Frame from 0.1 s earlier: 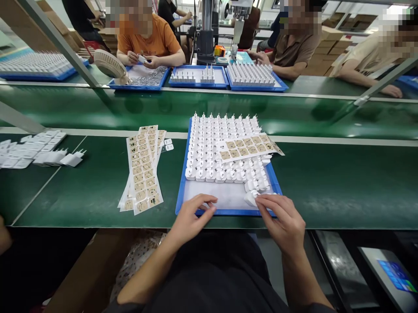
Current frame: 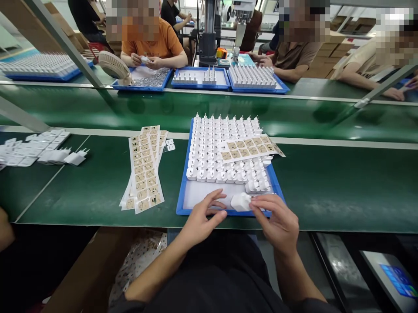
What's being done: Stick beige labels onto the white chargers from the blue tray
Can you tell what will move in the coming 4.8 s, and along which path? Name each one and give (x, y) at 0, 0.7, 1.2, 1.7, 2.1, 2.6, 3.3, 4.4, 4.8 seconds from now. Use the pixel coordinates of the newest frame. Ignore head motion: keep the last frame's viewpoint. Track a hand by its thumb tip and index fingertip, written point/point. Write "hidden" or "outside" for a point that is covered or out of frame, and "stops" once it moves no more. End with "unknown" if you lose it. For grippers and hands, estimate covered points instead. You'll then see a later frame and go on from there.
white charger: (241, 202) (199, 199) (197, 191) (215, 155) (206, 154) (209, 183) (207, 199) (204, 203) (204, 203)
sheet of beige labels: (249, 149) (249, 149) (257, 148) (252, 149) (239, 154) (244, 151) stops
beige label: hidden hidden hidden hidden (242, 159) (216, 202) (217, 213) (207, 203) (207, 203)
left hand: (225, 211)/(225, 192) (201, 199)/(204, 191) (200, 188)/(203, 182) (213, 146)/(214, 152) (207, 146)/(209, 152) (201, 176)/(209, 173) (207, 210)/(205, 192) stops
right hand: (251, 205)/(249, 205) (223, 156)/(220, 153) (225, 154)/(225, 157) (224, 161)/(223, 162) (243, 161)/(242, 161) (222, 204)/(222, 205) (220, 204)/(223, 203) (212, 198)/(216, 198) (213, 197)/(216, 197)

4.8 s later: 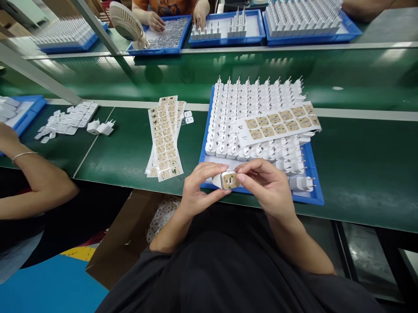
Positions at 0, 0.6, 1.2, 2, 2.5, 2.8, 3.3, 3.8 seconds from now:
white charger: (225, 180) (224, 180) (224, 177) (226, 173) (225, 177) (225, 176) (212, 175) (172, 183)
beige label: (230, 180) (228, 180) (226, 177) (228, 175) (228, 182) (226, 184) (215, 177) (179, 183)
left hand: (229, 190)/(227, 170) (228, 189)/(226, 169) (228, 187)/(222, 169) (229, 181)/(219, 173) (230, 183)/(222, 182) (231, 183)/(221, 183) (221, 184)/(207, 175) (188, 188)/(173, 180)
right hand: (237, 175)/(241, 175) (233, 174)/(238, 175) (233, 171)/(237, 165) (225, 176)/(229, 167) (230, 175)/(232, 174) (228, 177)/(231, 174) (221, 179)/(216, 167) (182, 176)/(175, 176)

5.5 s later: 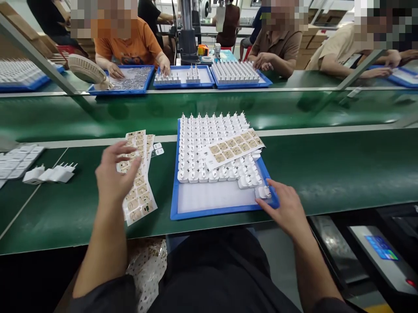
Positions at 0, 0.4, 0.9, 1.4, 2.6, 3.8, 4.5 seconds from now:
white charger: (263, 192) (242, 200) (193, 175) (207, 166) (207, 171) (204, 180) (209, 196)
beige label: hidden hidden hidden hidden hidden (224, 179) (209, 206)
left hand: (141, 159)/(126, 143) (225, 215)/(222, 189) (204, 176)/(195, 174) (217, 170)/(211, 157) (217, 178)/(211, 164) (215, 184)/(205, 173) (211, 208)/(212, 187)
right hand: (262, 198)/(268, 182) (246, 207)/(249, 188) (222, 161)/(216, 157) (217, 161)/(210, 154) (217, 156)/(216, 159) (229, 179)/(230, 179) (214, 199)/(216, 199)

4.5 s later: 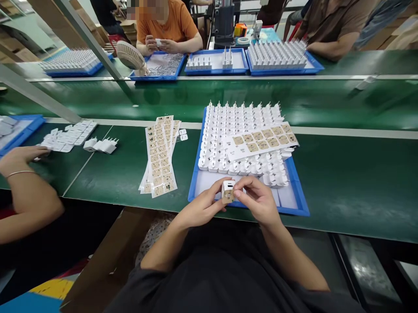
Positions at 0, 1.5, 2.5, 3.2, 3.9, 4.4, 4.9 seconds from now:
white charger: (227, 188) (220, 194) stops
left hand: (229, 200)/(232, 180) (222, 204)/(224, 181) (221, 204)/(224, 182) (221, 203)/(223, 182) (221, 198)/(222, 182) (225, 198)/(221, 184) (224, 198)/(220, 188)
right hand: (234, 191)/(235, 192) (230, 188)/(232, 189) (229, 189)/(230, 188) (227, 188)/(228, 188) (216, 198)/(223, 183) (226, 186)/(223, 183) (227, 189)/(223, 184)

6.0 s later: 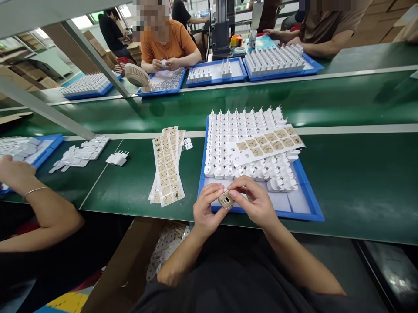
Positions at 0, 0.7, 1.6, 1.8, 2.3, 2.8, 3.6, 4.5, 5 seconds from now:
white charger: (225, 197) (206, 202) (207, 200) (207, 200) (207, 202) (167, 194) (122, 159) (124, 163) (124, 163)
beige label: (226, 199) (209, 208) (212, 210) (213, 209) (210, 208) (191, 252) hidden hidden hidden
left hand: (229, 204)/(224, 191) (212, 209)/(207, 202) (215, 208)/(210, 205) (215, 209)/(211, 207) (213, 207)/(206, 204) (174, 197)/(162, 186) (125, 158)/(122, 160) (128, 138)/(127, 135) (216, 134)/(217, 134)
right hand: (230, 192)/(227, 190) (210, 205)/(209, 199) (214, 202)/(212, 200) (214, 202)/(213, 200) (215, 199)/(211, 199) (190, 244)/(189, 247) (180, 249)/(177, 247) unknown

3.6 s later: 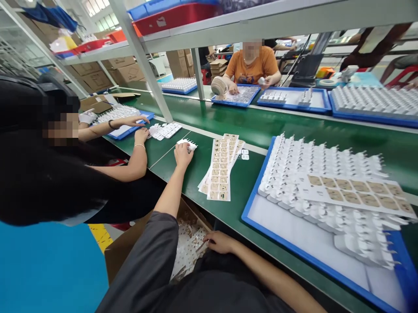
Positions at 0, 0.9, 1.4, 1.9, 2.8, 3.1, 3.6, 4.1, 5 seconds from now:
white charger: hidden (407, 263) (407, 263) (407, 263) (407, 263) (407, 263) outside (334, 238) (240, 189)
sheet of beige labels: (353, 195) (353, 195) (355, 197) (354, 197) (342, 193) stops
beige label: hidden hidden hidden (326, 183) outside outside (404, 291) (315, 270) (259, 225)
left hand: (193, 147)/(190, 147) (204, 133)/(204, 131) (294, 160)/(291, 159) (322, 176)/(316, 180) (319, 179)/(322, 172) (362, 261)/(379, 251) (349, 260)/(364, 264) (300, 245)/(287, 221) (247, 196)/(241, 186)

